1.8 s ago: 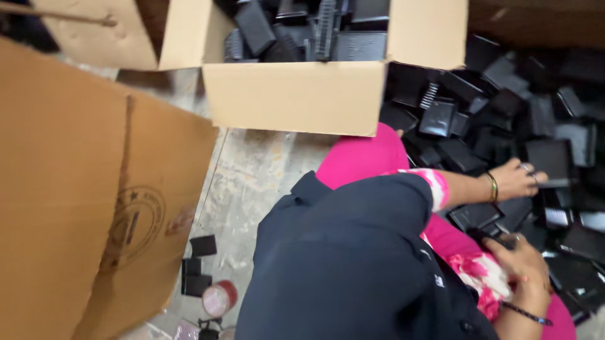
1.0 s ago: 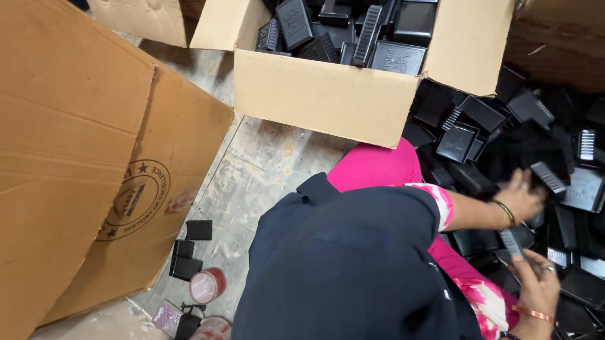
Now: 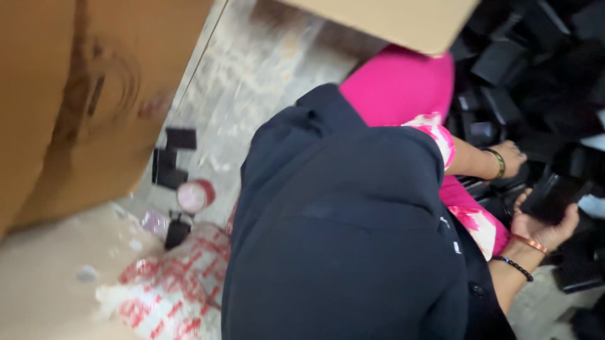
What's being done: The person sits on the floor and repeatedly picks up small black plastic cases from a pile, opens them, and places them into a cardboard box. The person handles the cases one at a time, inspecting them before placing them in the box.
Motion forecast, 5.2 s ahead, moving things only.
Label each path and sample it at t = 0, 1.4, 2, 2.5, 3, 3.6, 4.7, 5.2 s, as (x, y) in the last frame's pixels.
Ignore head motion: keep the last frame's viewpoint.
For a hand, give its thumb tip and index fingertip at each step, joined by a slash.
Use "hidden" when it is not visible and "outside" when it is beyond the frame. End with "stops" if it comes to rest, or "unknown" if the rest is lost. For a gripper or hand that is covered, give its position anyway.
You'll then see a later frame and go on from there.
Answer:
round red plastic container: (195, 195) (201, 190) outside hidden hidden hidden hidden hidden
black ribbed plastic case: (553, 196) (518, 159) (527, 160) (526, 171) (532, 158) (528, 176) (501, 129) (472, 111)
left hand: (528, 172)/(532, 166) (221, 189)/(211, 185) outside unknown
right hand: (577, 206)/(559, 187) (530, 157)/(524, 151) (532, 163)/(530, 161) (532, 168)/(523, 168) (516, 161)/(526, 159) (559, 184)/(548, 168) (480, 130)/(509, 131) (449, 127)/(491, 121)

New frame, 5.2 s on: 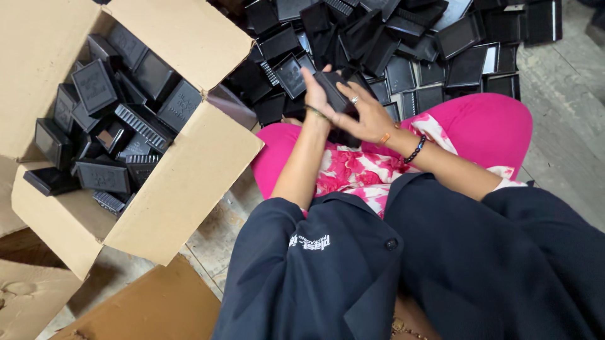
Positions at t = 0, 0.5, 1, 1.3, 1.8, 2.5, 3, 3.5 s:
black ribbed plastic case: (333, 92) (336, 51) hidden hidden hidden hidden hidden hidden
black plastic case tray: hidden hidden hidden hidden (376, 79) (300, 65) (316, 62) (339, 67)
black plastic case lid: hidden hidden hidden hidden (400, 87) (387, 39) (379, 77) (350, 51)
left hand: (302, 63)/(332, 60) (336, 64)/(300, 44) (330, 8)/(336, 1) (345, 36)/(347, 23) (387, 48)/(371, 48) (301, 72)/(308, 43) (303, 44)/(300, 29) (343, 46)/(337, 59)
right hand: (337, 117)/(342, 83) (370, 111)/(372, 93) (367, 57)/(377, 43) (339, 45)/(353, 21) (392, 90)/(402, 68) (402, 27)/(410, 8) (375, 93)/(374, 80) (343, 67)/(362, 37)

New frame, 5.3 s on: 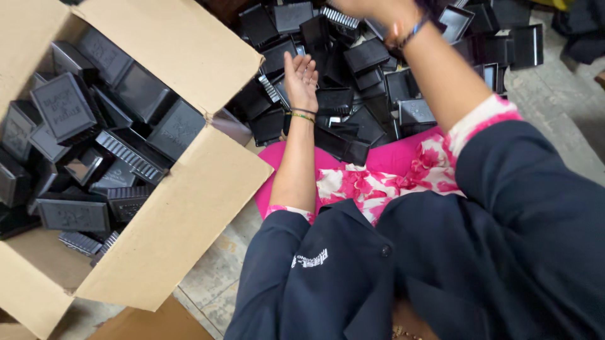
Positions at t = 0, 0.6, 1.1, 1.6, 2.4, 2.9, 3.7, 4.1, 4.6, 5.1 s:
black plastic case tray: hidden (357, 62) (363, 54) (320, 72) (336, 100) (332, 98) (327, 94) (326, 89) (315, 84) (321, 87)
black plastic case lid: hidden hidden hidden hidden (346, 66) (331, 68) (337, 59) (339, 76) (357, 56) (330, 79)
left hand: (283, 49)/(303, 48) (300, 48)/(316, 51) (315, 49)/(327, 50) (314, 54)/(309, 39) (339, 58)/(338, 69) (314, 52)/(327, 50) (293, 52)/(322, 50) (296, 52)/(308, 41) (272, 57)/(299, 45) (281, 57)/(308, 47)
right hand: (342, 40)/(339, 10) (358, 77)/(351, 49) (362, 46)/(350, 41) (385, 68)/(387, 67) (360, 60)/(359, 54) (344, 77)/(352, 44) (332, 83)/(348, 45) (346, 96)/(354, 59) (348, 82)/(357, 55) (328, 101)/(334, 71)

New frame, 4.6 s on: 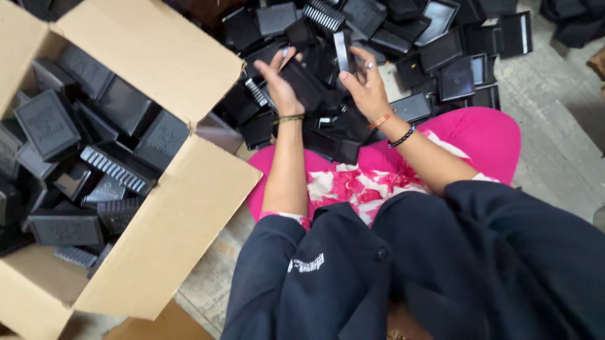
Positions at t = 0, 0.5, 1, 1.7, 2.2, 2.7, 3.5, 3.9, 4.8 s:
black plastic case tray: (304, 85) (310, 88) (310, 77) (333, 65) hidden hidden hidden hidden hidden
black plastic case lid: (342, 55) (317, 79) (310, 72) (336, 61) hidden hidden hidden hidden hidden
black plastic case tray: hidden hidden hidden hidden hidden (361, 22) (294, 75) (302, 82) (329, 98)
left hand: (258, 61)/(285, 47) (267, 60)/(295, 48) (299, 57)/(302, 36) (321, 55)/(309, 44) (276, 54)/(287, 44) (271, 53)/(301, 52) (296, 57)/(279, 48) (296, 57)/(289, 52) (320, 57)/(338, 76)
right hand: (335, 81)/(343, 54) (316, 102)/(320, 71) (327, 80)/(329, 58) (331, 79)/(342, 67) (342, 29)/(363, 8) (339, 35)/(357, 27) (385, 75)/(390, 76) (368, 100)/(378, 96) (364, 86)/(359, 68)

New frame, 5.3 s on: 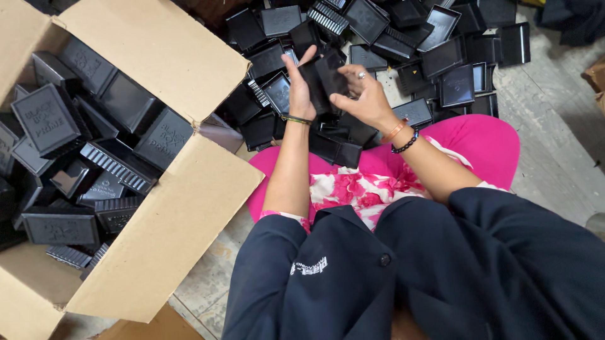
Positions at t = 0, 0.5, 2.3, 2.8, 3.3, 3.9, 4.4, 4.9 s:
black plastic case tray: hidden hidden hidden outside (370, 38) (302, 85) (314, 93) (318, 100)
black plastic case lid: hidden hidden hidden hidden hidden hidden outside (330, 75)
left hand: (285, 57)/(317, 46) (291, 58)/(315, 46) (301, 62)/(316, 62) (309, 73)/(317, 75) (310, 71)/(319, 77) (286, 68)/(292, 58) (307, 72)/(298, 66) (315, 67)/(316, 69)

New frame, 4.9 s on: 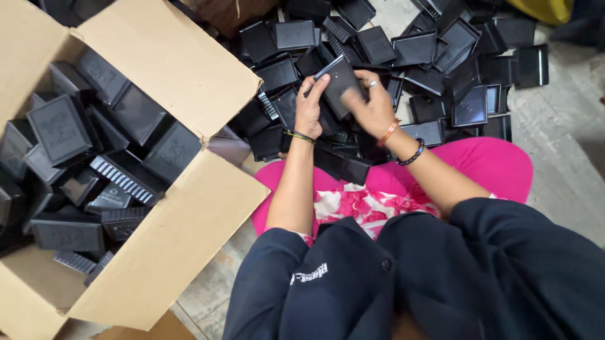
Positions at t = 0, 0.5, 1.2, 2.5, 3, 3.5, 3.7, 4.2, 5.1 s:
black plastic case tray: (327, 111) (317, 102) (322, 103) (334, 98) hidden hidden hidden hidden hidden
black plastic case lid: (340, 87) (359, 74) (331, 97) (335, 91) hidden hidden hidden hidden hidden
black plastic case tray: hidden hidden hidden hidden hidden hidden (411, 51) (335, 98) (330, 112)
left hand: (327, 78)/(327, 81) (281, 77)/(303, 75) (289, 77)/(319, 68) (320, 73)/(324, 69) (271, 79)/(288, 69) (286, 75)/(311, 71) (296, 71)/(318, 72) (317, 74)/(336, 66) (310, 71)/(330, 69)
right hand: (344, 94)/(354, 73) (361, 97)/(372, 57) (331, 119)/(335, 92) (335, 108)/(339, 86) unknown

